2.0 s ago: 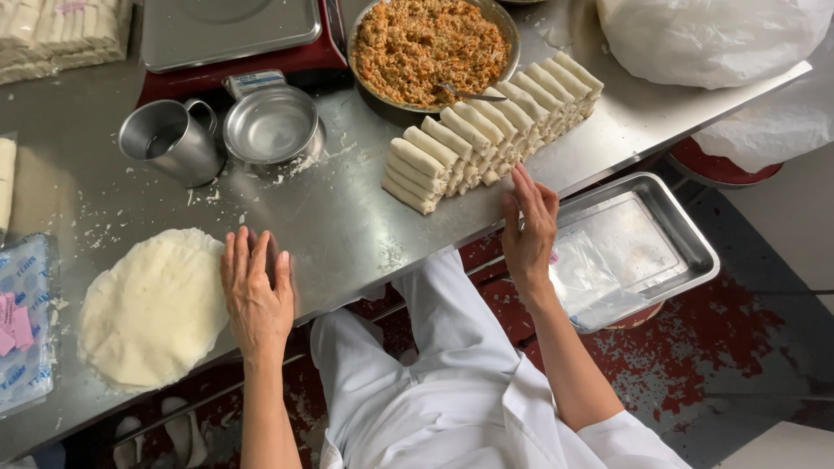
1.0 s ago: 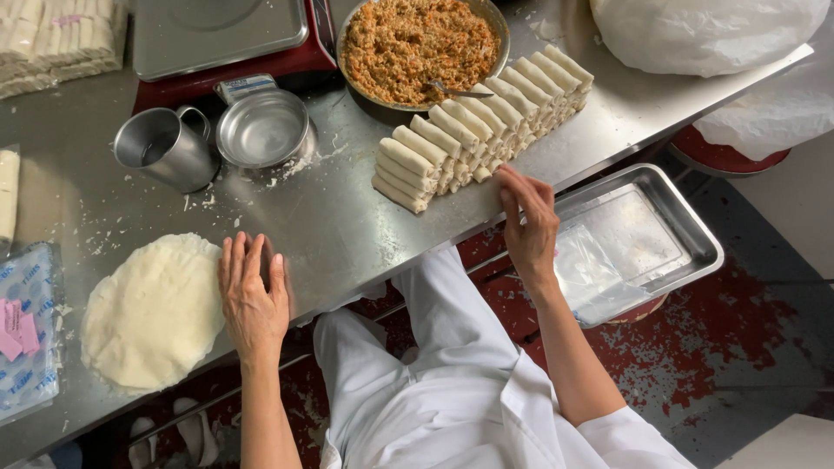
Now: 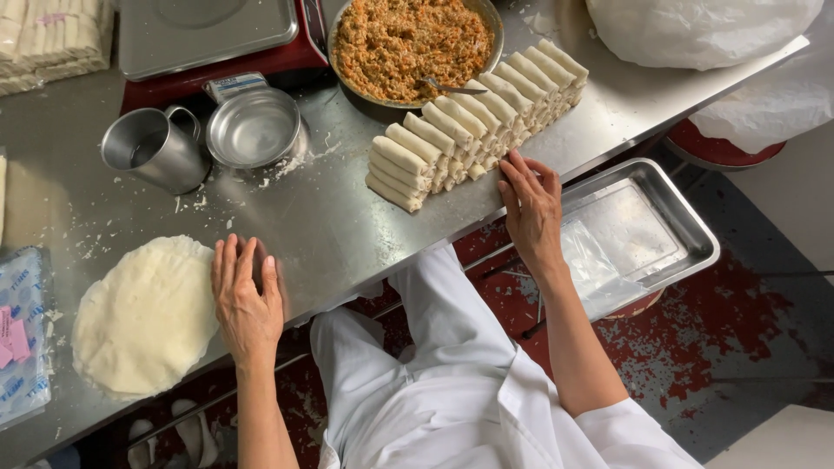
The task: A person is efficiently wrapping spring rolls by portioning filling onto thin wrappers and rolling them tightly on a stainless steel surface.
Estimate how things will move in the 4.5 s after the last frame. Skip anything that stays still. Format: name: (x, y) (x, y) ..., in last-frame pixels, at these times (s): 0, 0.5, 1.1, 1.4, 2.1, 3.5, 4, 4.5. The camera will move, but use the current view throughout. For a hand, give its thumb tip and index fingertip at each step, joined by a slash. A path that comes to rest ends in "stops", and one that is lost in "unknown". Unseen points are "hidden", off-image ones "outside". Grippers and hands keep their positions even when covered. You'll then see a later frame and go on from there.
thin spring roll wrapper: (145, 315) (145, 315) (145, 315) (145, 315) (145, 315) (145, 315) (145, 315) (124, 330)
left hand: (271, 257)/(253, 241) (271, 259)/(253, 244) (272, 261)/(254, 244) (272, 260)/(254, 245) (273, 261)/(255, 245) (260, 261)/(241, 244) (110, 401)/(29, 403) (105, 397)/(80, 374)
right hand: (500, 181)/(499, 162) (548, 156)/(542, 145) (536, 153)/(539, 126) (534, 149)/(535, 122) (532, 158)/(537, 122) (584, 133)/(588, 119) (227, 254)/(196, 261) (125, 359)/(120, 355)

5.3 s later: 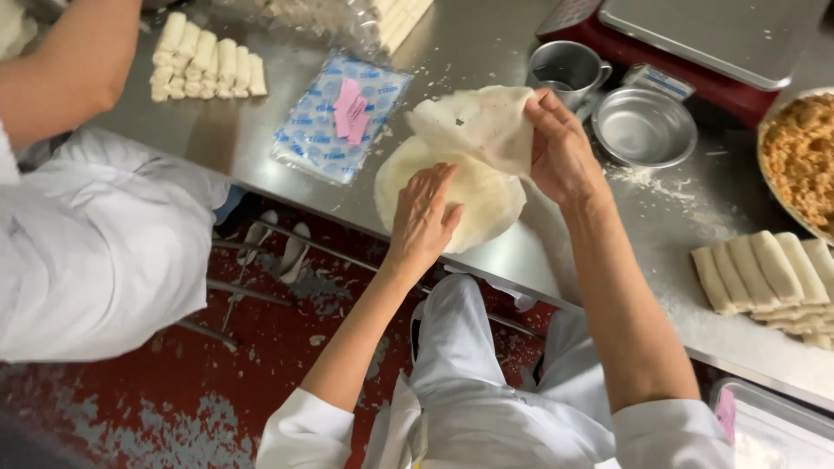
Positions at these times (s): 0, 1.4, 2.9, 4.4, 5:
thin spring roll wrapper: (477, 126) (579, 250) (592, 248) (606, 242) (597, 242)
metal fork: outside outside outside outside (782, 226)
portion of orange filling: hidden hidden hidden outside (734, 196)
left hand: (459, 205)/(454, 166) (622, 252)/(644, 211) (556, 294)/(590, 261) (609, 283)/(610, 239) (583, 285)/(588, 223)
right hand: (529, 107)/(524, 109) (607, 154)/(626, 158) outside outside (833, 256)/(833, 250)

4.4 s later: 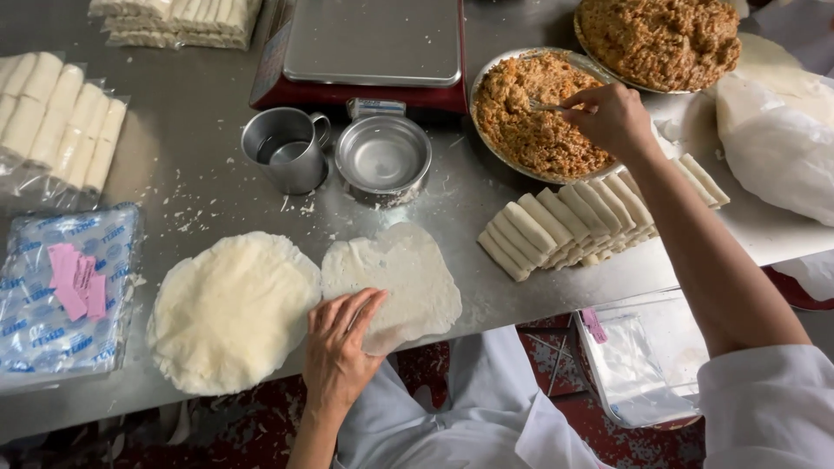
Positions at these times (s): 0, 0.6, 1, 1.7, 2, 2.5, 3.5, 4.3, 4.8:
thin spring roll wrapper: (392, 285) (385, 290) (374, 297) (374, 300) (373, 302) (376, 296) (382, 285) (369, 277) (370, 277)
metal fork: (558, 108) (498, 212) (426, 313) (386, 313) (413, 322) (405, 339) hidden (547, 197) (547, 197)
portion of orange filling: (519, 102) (454, 201) (371, 325) (376, 332) (380, 334) (380, 329) hidden hidden hidden
left hand: (406, 330)/(384, 291) (393, 338)/(355, 289) (368, 355)/(328, 312) (369, 353)/(338, 324) (376, 346)/(365, 332) (377, 348)/(367, 355) (351, 279)/(339, 268) (330, 301)/(327, 295) (333, 320)/(327, 314)
right hand: (566, 112)/(564, 106) (538, 220)/(535, 216) (490, 304)/(463, 309) (426, 300)/(408, 292) (458, 310)/(447, 306) (455, 335)/(433, 335) (570, 154)/(561, 173) (408, 278)/(401, 255) (359, 315)/(339, 273)

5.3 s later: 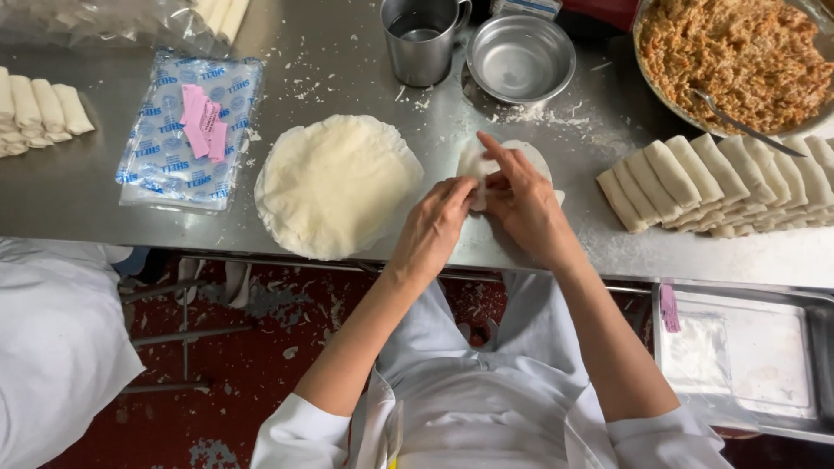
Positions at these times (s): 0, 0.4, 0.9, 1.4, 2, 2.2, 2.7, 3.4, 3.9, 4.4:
thin spring roll wrapper: (502, 179) (502, 186) (503, 179) (481, 170) (478, 177) (480, 173) (464, 174) (484, 172) stops
left hand: (465, 202)/(475, 185) (453, 200)/(479, 185) (467, 214)/(484, 196) (460, 211)/(486, 192) (483, 220)/(486, 190) (483, 219)/(485, 193) (478, 215)/(484, 194) (469, 192)/(468, 192) (459, 190)/(467, 182) (467, 186)/(474, 183)
right hand: (482, 202)/(481, 135) (478, 237)/(473, 221) (535, 209)/(527, 199) (501, 206)/(495, 202) (488, 97)/(509, 81) (508, 132)/(503, 105) (468, 175)/(448, 135) (487, 190)/(492, 180) (503, 193)/(484, 170) (495, 181)/(494, 171)

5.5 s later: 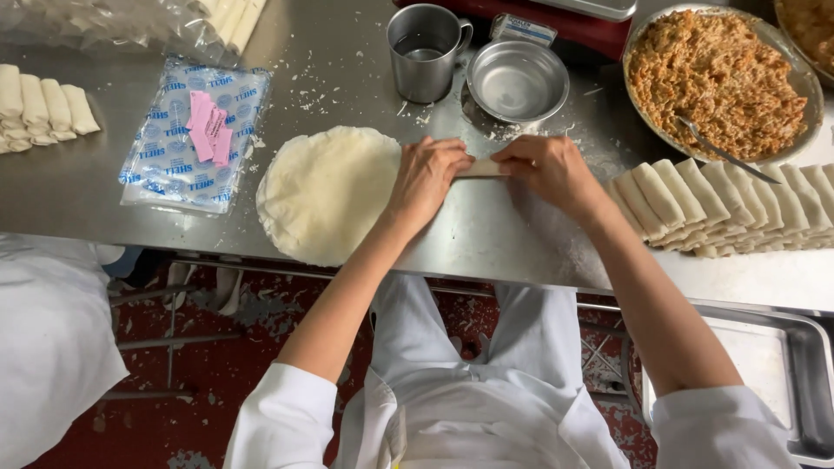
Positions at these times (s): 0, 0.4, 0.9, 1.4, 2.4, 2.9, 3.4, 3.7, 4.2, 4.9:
thin spring roll wrapper: (482, 168) (478, 168) (458, 247) (475, 234) (412, 259) (526, 221) (523, 230) (541, 244) (632, 289) (695, 164)
left hand: (465, 165)/(470, 168) (459, 180)/(482, 152) (447, 267)/(455, 242) (468, 247)/(460, 213) (396, 267)/(395, 247) (537, 231)/(524, 186) (538, 243)/(535, 222) (522, 232)/(533, 217) (610, 329)/(629, 320) (523, 303)/(548, 288)
right hand: (496, 165)/(497, 161) (499, 184)/(493, 170) (467, 262)/(465, 247) (494, 245)/(485, 228) (617, 117)/(615, 108) (690, 87)/(704, 36) (517, 246)/(528, 224) (525, 253)/(541, 206) (635, 305)/(601, 280) (708, 167)/(701, 158)

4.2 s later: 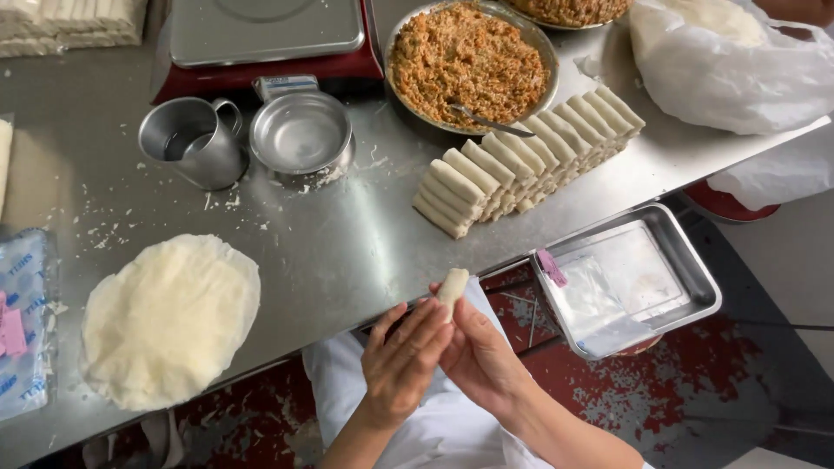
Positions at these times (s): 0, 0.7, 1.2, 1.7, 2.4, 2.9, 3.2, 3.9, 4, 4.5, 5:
thin spring roll wrapper: (450, 292) (459, 156) hidden hidden hidden hidden hidden hidden hidden hidden hidden
thin spring roll wrapper: (171, 320) (171, 320) (171, 320) (167, 321) (282, 263) (333, 282) (356, 272) (336, 278) (343, 277) (336, 286) (344, 280)
left hand: (439, 343)/(451, 327) (373, 349)/(377, 330) (172, 411)/(151, 395) (102, 410)/(48, 392) (172, 261)/(188, 241) (270, 306)/(290, 281) (247, 331)/(293, 261) (310, 340)/(310, 321) (325, 331)/(331, 296) (317, 367)/(317, 319) (340, 349)/(324, 323)
right hand: (461, 304)/(433, 290) (467, 155)/(461, 148) (427, 181)/(421, 156) (134, 396)/(128, 390) (274, 249)/(250, 195) (344, 275)/(317, 196) (314, 249)/(332, 256) (375, 255)/(347, 260) (315, 193)/(303, 186) (315, 234)/(303, 208) (292, 307)/(260, 243)

